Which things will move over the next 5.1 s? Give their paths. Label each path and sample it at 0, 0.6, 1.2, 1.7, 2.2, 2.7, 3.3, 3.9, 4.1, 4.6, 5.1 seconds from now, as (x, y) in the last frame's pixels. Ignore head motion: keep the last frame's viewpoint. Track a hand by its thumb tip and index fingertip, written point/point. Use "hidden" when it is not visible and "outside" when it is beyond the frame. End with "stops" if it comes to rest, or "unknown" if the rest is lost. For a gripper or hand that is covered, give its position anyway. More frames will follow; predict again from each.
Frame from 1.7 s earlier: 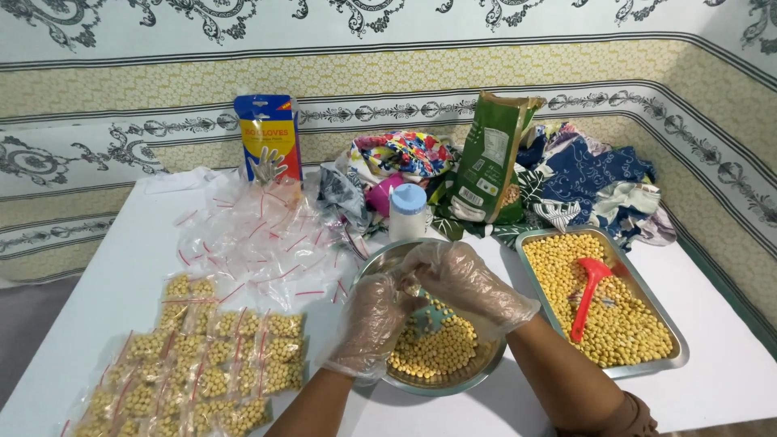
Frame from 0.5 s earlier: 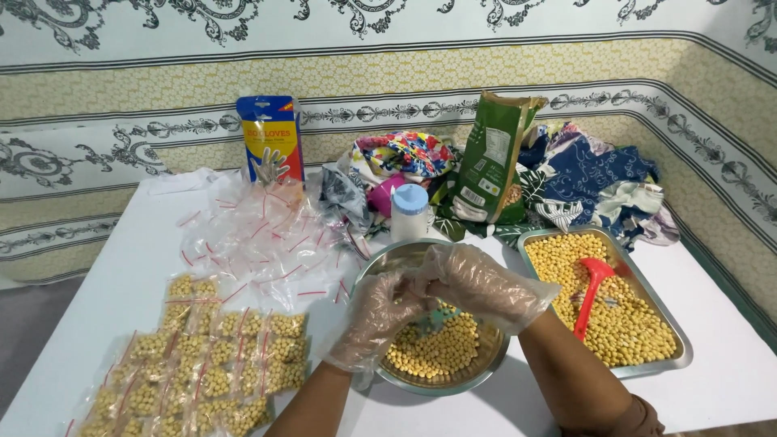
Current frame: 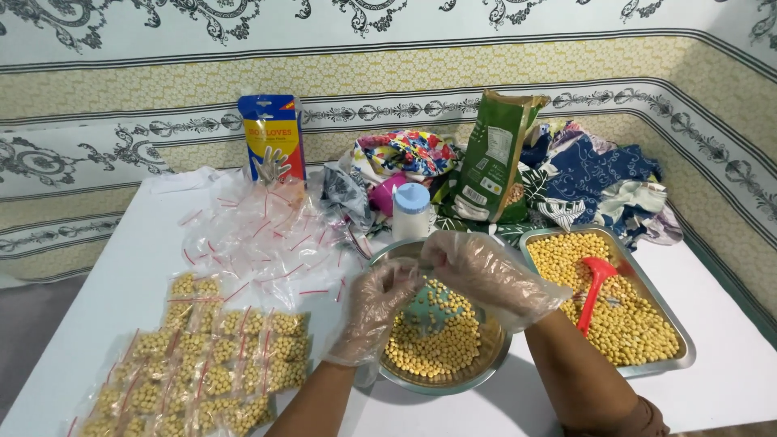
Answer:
small clear zip bag with soybeans: (410, 279) (392, 271) (407, 278) (408, 280) (394, 269) (373, 279) (387, 297) (401, 308) (402, 306) (391, 288) (390, 287)
left hand: (425, 274)/(415, 269) (409, 275)/(395, 245) (434, 288)/(421, 263) (441, 285)/(428, 264) (412, 274)/(397, 255) (399, 277)/(374, 252) (413, 294)/(399, 274) (438, 307)/(421, 290) (435, 310)/(418, 295) (412, 290)/(394, 264) (410, 288)/(387, 259)
right hand: (426, 276)/(421, 281) (441, 346)/(411, 353) (419, 278)/(416, 275) (412, 276)/(399, 268) (418, 267)/(411, 260) (410, 366)/(413, 344) (424, 302)/(419, 294) (417, 301)/(407, 290) (417, 295)/(404, 292) (424, 299)/(418, 284) (414, 366)/(407, 353)

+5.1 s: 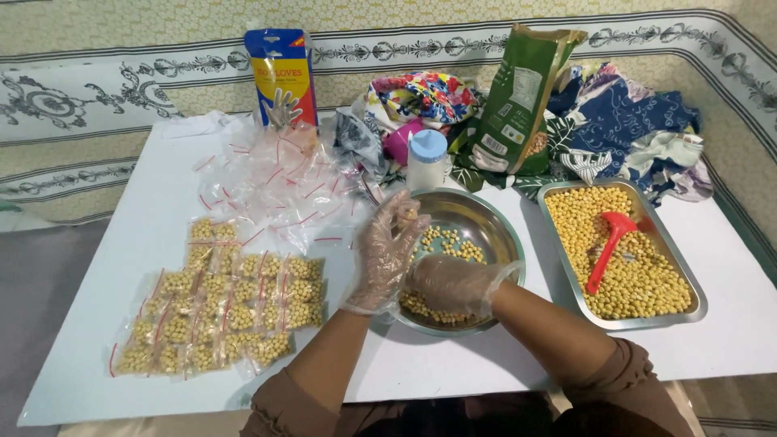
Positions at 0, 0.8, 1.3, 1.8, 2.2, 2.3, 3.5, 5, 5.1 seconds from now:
small clear zip bag with soybeans: (407, 218) (414, 227) (418, 228) (421, 226) (428, 223) (429, 223) (412, 219) (405, 213) (406, 213)
left hand: (428, 219)/(404, 190) (457, 217)/(443, 205) (465, 216)/(438, 212) (459, 220)/(443, 209) (470, 227)/(445, 206) (466, 227)/(444, 209) (441, 211)/(423, 195) (428, 208)/(410, 193) (428, 209)/(412, 194)
right hand: (428, 295)/(422, 283) (430, 225)/(418, 217) (431, 211)/(417, 208) (415, 224)/(411, 210) (417, 208)/(412, 198) (423, 206)/(417, 196) (444, 230)/(446, 229) (428, 302)/(429, 292) (437, 294)/(431, 292)

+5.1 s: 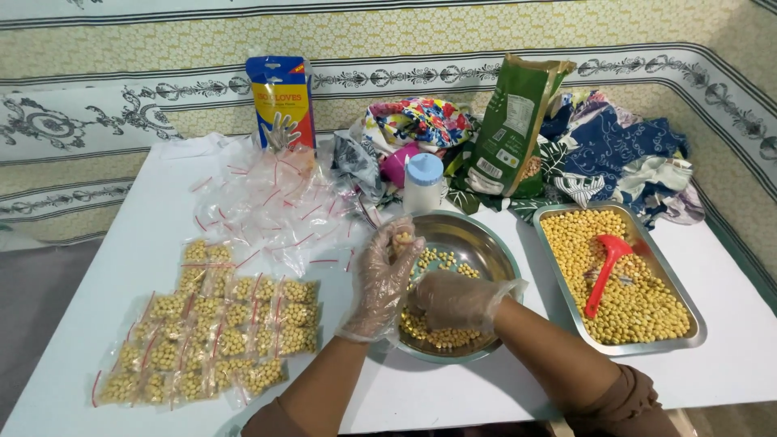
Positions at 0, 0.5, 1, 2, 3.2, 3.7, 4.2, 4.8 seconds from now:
small clear zip bag with soybeans: (402, 242) (411, 248) (415, 256) (420, 251) (424, 268) (423, 261) (425, 274) (428, 269)
left hand: (424, 238)/(408, 223) (435, 245)/(422, 226) (453, 248)/(442, 239) (432, 231)/(430, 228) (432, 245)/(430, 254) (431, 257)/(425, 262) stops
right hand: (432, 323)/(427, 321) (434, 249)/(434, 243) (410, 258)/(404, 252) (428, 235)/(421, 228) (424, 260)/(412, 240) (419, 261)/(413, 238) (428, 267)/(413, 248) (423, 266)/(414, 245)

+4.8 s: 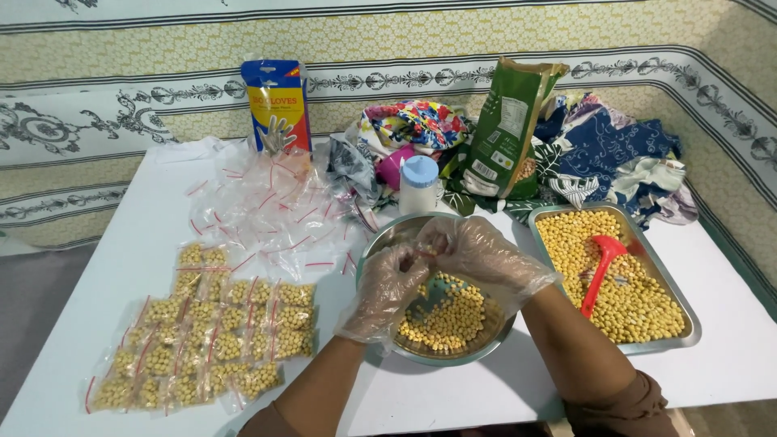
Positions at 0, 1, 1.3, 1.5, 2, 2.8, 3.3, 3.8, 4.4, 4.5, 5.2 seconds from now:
small clear zip bag with soybeans: (424, 272) (421, 280) (420, 284) (424, 282) (423, 268) (418, 256) (434, 276) (440, 266) stops
left hand: (428, 259)/(418, 267) (426, 274)/(423, 275) (426, 279)/(425, 279) (431, 280)/(427, 285) (419, 269)/(423, 277) (421, 243)/(420, 246) (418, 268)/(408, 269) (432, 265)/(432, 263) (423, 258)/(417, 259) (429, 259)/(422, 260) (431, 255)/(419, 265)
right hand: (419, 269)/(410, 248) (425, 272)/(417, 261) (425, 270)/(420, 266) (422, 270)/(419, 269) (431, 259)/(425, 256) (415, 253)/(417, 244) (427, 272)/(433, 270) (438, 272)/(440, 267) (420, 267)/(424, 264) (424, 267)/(430, 264) (427, 264)/(432, 260)

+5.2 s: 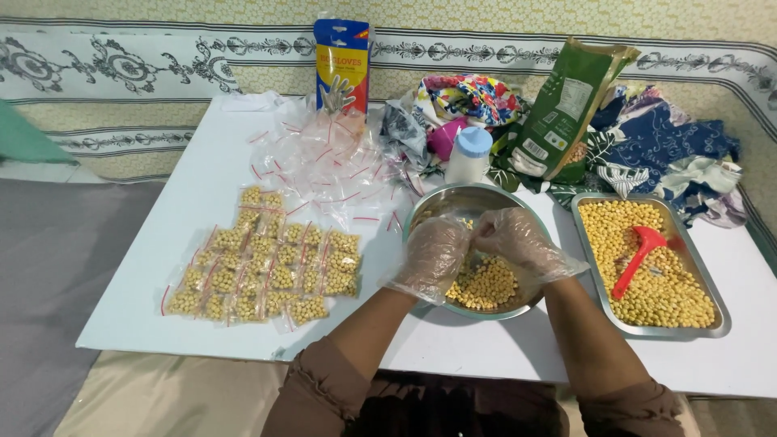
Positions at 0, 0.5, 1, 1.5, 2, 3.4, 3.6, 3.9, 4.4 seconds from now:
small clear zip bag with soybeans: (470, 243) (465, 243) (466, 248) (451, 242) (283, 247) hidden (207, 253) stops
left hand: (467, 234)/(454, 243) (470, 230)/(461, 235) (465, 224)/(460, 233) (451, 226)/(449, 230) (267, 233)/(266, 239) (243, 204)/(243, 188) (323, 193)/(320, 179) (338, 198)/(336, 189) (336, 172)/(332, 182)
right hand: (463, 243)/(469, 240) (468, 232)/(469, 229) (477, 222)/(475, 237) (456, 228)/(455, 223) (269, 232)/(277, 218) (305, 150)/(312, 159) (334, 176)/(347, 156) (346, 189)/(350, 189) (366, 172)/(362, 166)

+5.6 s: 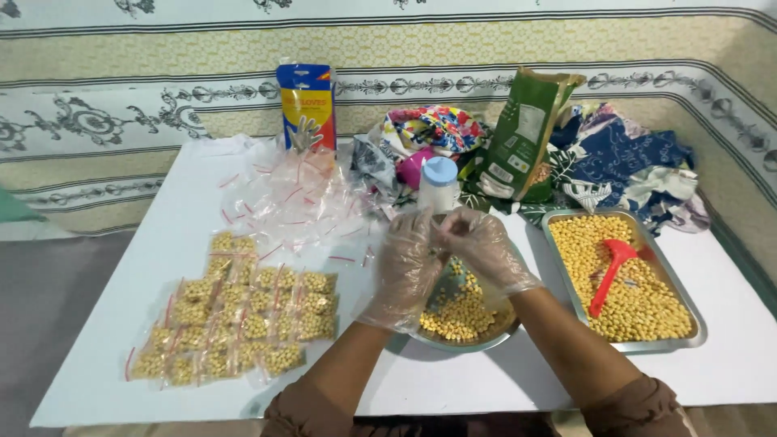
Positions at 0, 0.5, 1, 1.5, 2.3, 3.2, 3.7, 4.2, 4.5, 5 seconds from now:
small clear zip bag with red strip: (437, 237) (433, 238) (436, 244) (423, 247) (417, 248) (416, 252) (415, 252) (418, 255) (432, 257) (429, 261)
left hand: (446, 257)/(428, 209) (437, 261)/(423, 221) (439, 275)/(432, 247) (437, 261)/(429, 234) (438, 241)/(418, 216) (446, 243)/(427, 212) (439, 247)/(425, 220) (438, 253)/(430, 230) (448, 261)/(437, 249) (440, 265)/(432, 265)
right hand: (424, 240)/(428, 239) (434, 232)/(435, 230) (424, 253)/(423, 247) (429, 239)/(429, 233) (428, 319)/(435, 285) (440, 324)/(444, 312) (515, 278)/(528, 271) (453, 286)/(449, 292) (455, 253)/(447, 249) (436, 260)/(431, 251)

